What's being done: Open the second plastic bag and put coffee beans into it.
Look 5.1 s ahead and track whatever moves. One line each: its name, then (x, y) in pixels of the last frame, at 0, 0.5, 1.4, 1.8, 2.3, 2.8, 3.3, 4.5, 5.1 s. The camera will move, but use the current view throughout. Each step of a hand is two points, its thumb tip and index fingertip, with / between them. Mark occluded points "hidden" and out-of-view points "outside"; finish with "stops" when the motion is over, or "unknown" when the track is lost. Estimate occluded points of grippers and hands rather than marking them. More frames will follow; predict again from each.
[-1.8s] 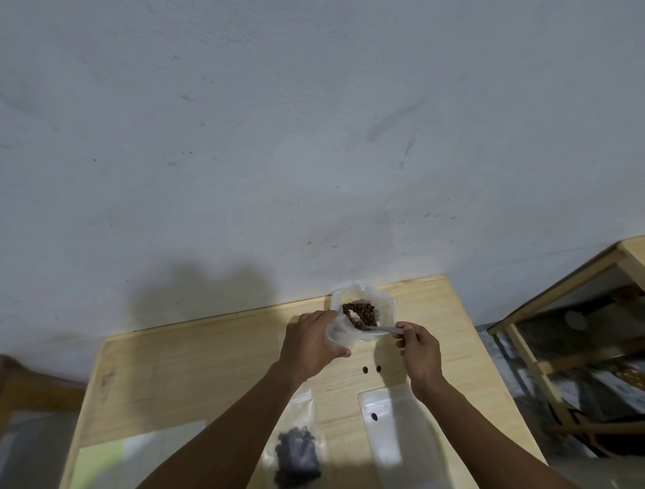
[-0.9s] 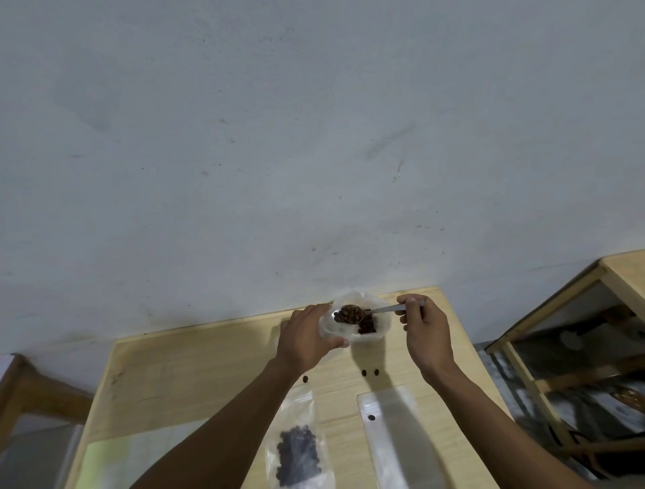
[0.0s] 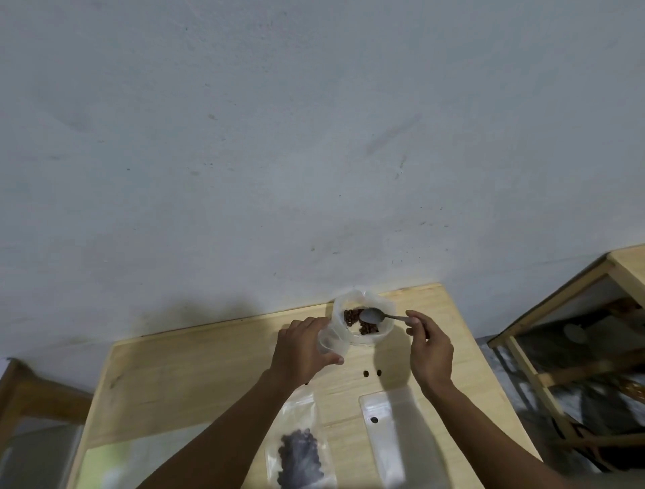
metal spoon: (391, 318) (391, 321) (395, 318) (418, 384) (423, 389) stops
clear zip plastic bag: (332, 341) (336, 339) (324, 336) (309, 358) (315, 369) (333, 370) (328, 363) (318, 368) (310, 369)
left hand: (345, 361)/(329, 322) (349, 359)/(334, 320) (344, 341)/(322, 314) (327, 354)/(299, 320) (333, 367)/(308, 330) (339, 351)/(320, 316) (311, 325)/(310, 328) (310, 332)/(307, 338) (292, 333)/(291, 331)
right hand: (417, 320)/(406, 315) (428, 326)/(412, 321) (440, 300)/(423, 297) (462, 372)/(447, 370) (444, 370)/(466, 371) (354, 332)/(349, 339) (346, 330)/(347, 330) (337, 331)/(339, 325) (335, 327)/(339, 334)

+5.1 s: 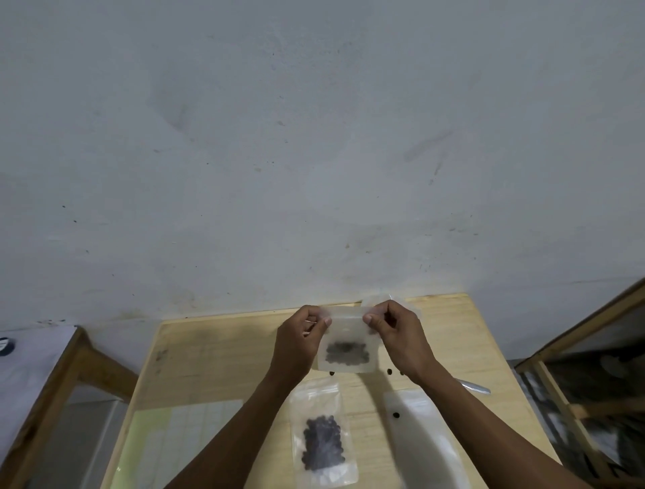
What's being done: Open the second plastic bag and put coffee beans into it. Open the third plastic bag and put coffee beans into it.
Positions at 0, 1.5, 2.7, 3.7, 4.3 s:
clear zip plastic bag: (349, 341) (327, 440) stops
clear zip plastic bag: (423, 442) (423, 442) (395, 359) (353, 326) (353, 333)
left hand: (327, 319)/(326, 317) (313, 406)/(325, 396) (370, 341)/(357, 329) (349, 318)/(351, 318) (350, 335)/(350, 334)
right hand: (367, 316)/(370, 323) (394, 398)/(396, 380) (419, 335)/(410, 339) (359, 331)/(358, 335) (363, 343)/(367, 351)

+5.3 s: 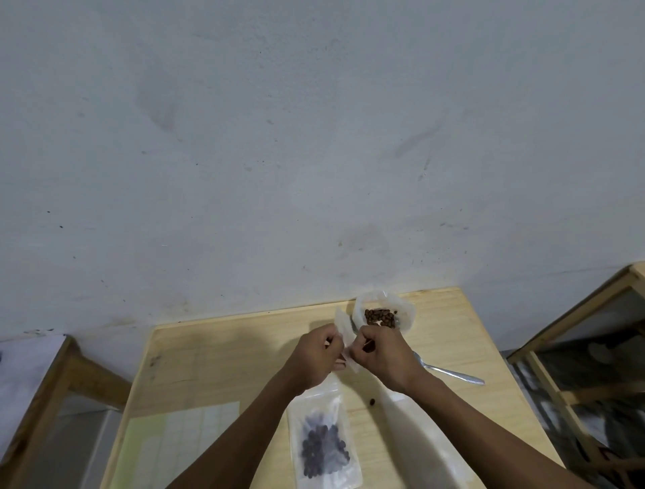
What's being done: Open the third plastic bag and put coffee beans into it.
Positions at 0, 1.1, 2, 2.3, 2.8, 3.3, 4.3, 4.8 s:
metal spoon: (444, 371) (444, 371) (445, 362) (435, 358) (423, 282) (419, 280) (415, 305) (422, 286)
clear zip plastic bag: (346, 339) (347, 330) (348, 345) (350, 343) (349, 332) (365, 337) (362, 336) (359, 324)
left hand: (340, 335)/(336, 351) (364, 346)/(342, 297) (362, 363)/(342, 314) (364, 360)/(342, 310) (362, 348)/(342, 303) (372, 352)/(364, 309) (372, 351)/(359, 310) (372, 338)/(348, 300)
right hand: (349, 349)/(358, 357) (372, 323)/(357, 318) (454, 373)/(454, 370) (458, 379)/(453, 378) (440, 306)/(442, 294) (425, 313)/(420, 304) (428, 330)/(419, 326) (443, 301)/(432, 298)

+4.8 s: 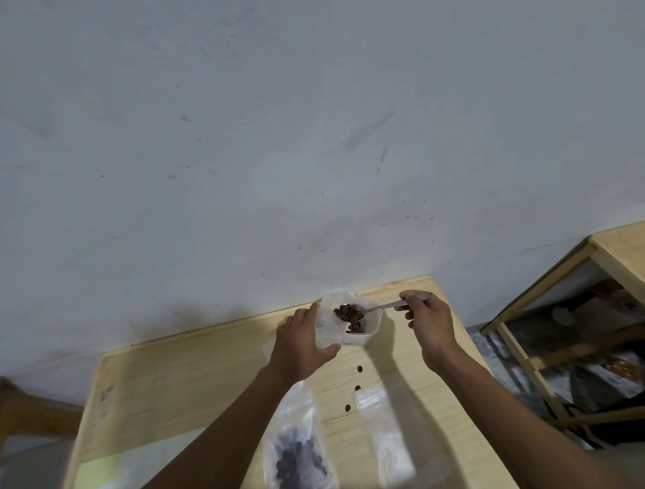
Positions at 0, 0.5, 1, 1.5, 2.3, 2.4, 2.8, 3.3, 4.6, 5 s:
metal spoon: (381, 308) (349, 314) (378, 305) (379, 331) (377, 300) (372, 300) (365, 296) (376, 289) (390, 383) (390, 383)
clear zip plastic bag: (326, 332) (328, 329) (330, 340) (336, 340) (328, 328) (329, 328) (320, 328) (310, 327) (328, 345) (335, 340)
left hand: (341, 345)/(315, 304) (343, 343)/(320, 302) (337, 356)/(324, 310) (341, 355)/(328, 310) (343, 336)/(312, 295) (346, 336)/(316, 292) (334, 333)/(306, 289) (328, 333)/(297, 299) (353, 363)/(308, 311) (315, 317)/(315, 311)
right hand: (412, 298)/(401, 296) (370, 301)/(358, 302) (402, 308)/(392, 305) (402, 329)/(392, 327) (405, 287)/(394, 288) (401, 285)/(389, 286) (394, 281)/(383, 283) (410, 279)/(399, 278) (346, 344)/(340, 333) (359, 310)/(349, 309)

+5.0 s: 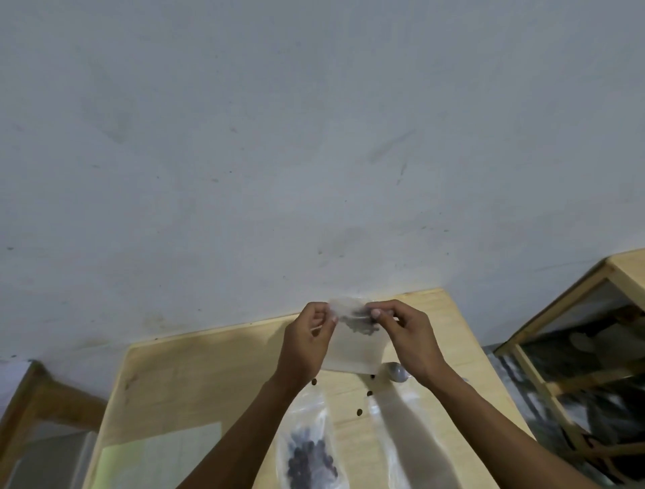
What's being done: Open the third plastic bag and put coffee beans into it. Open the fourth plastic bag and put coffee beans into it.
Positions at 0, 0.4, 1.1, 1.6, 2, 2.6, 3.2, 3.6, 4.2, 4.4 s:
clear zip plastic bag: (354, 337) (353, 333) (347, 342) (330, 348) (320, 363) (301, 445) (315, 458) stops
clear zip plastic bag: (411, 439) (411, 439) (411, 439) (411, 439) (411, 439) (411, 439) (411, 439) (410, 450) (391, 384) (365, 352)
left hand: (334, 317)/(334, 312) (332, 312)/(337, 311) (332, 315)/(333, 317) (316, 318)/(318, 322) (299, 345)/(301, 334) (276, 440)/(271, 407) (300, 415)/(302, 396) (390, 431)/(386, 413) (374, 351)/(377, 357) (353, 314)/(359, 325)
right hand: (375, 312)/(366, 311) (364, 310)/(361, 305) (352, 314)/(352, 315) (347, 320)/(347, 316) (347, 322)/(349, 326) (336, 446)/(326, 395) (381, 403)/(371, 387) (415, 428)/(430, 408) (405, 380)/(382, 361) (375, 340)/(357, 328)

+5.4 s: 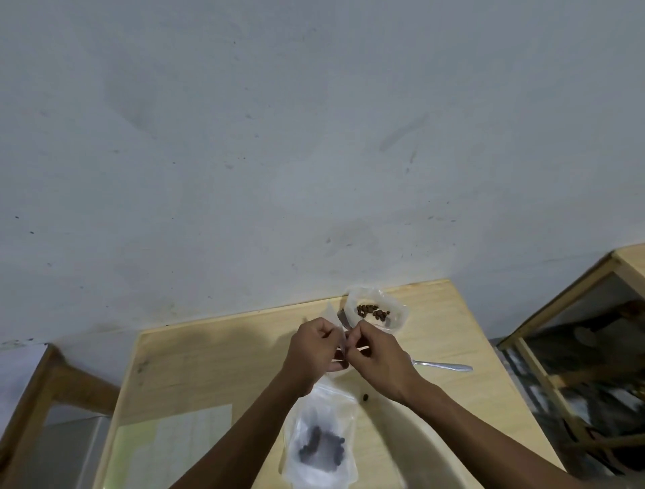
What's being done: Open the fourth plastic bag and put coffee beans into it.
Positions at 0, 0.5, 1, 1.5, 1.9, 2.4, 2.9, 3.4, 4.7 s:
metal spoon: (430, 364) (430, 364) (430, 364) (430, 364) (430, 364) (430, 364) (428, 356) (430, 320) (405, 301)
clear zip plastic bag: (338, 328) (331, 339) (340, 337) (343, 335) (353, 336) (353, 330) (359, 322) (372, 314) (373, 308)
left hand: (338, 336)/(340, 342) (340, 349)/(337, 353) (337, 345)/(334, 352) (327, 342)/(324, 345) (363, 358)/(337, 296) (353, 341)/(341, 311) (353, 344)/(344, 312) (358, 347)/(354, 317) (358, 347)/(369, 319)
right hand: (349, 346)/(351, 350) (348, 356)/(347, 354) (364, 328)/(365, 335) (372, 328)/(351, 317) (376, 326)/(356, 320) (374, 314)/(365, 315) (439, 366)/(434, 357) (442, 350)/(440, 349) (409, 324)/(403, 322)

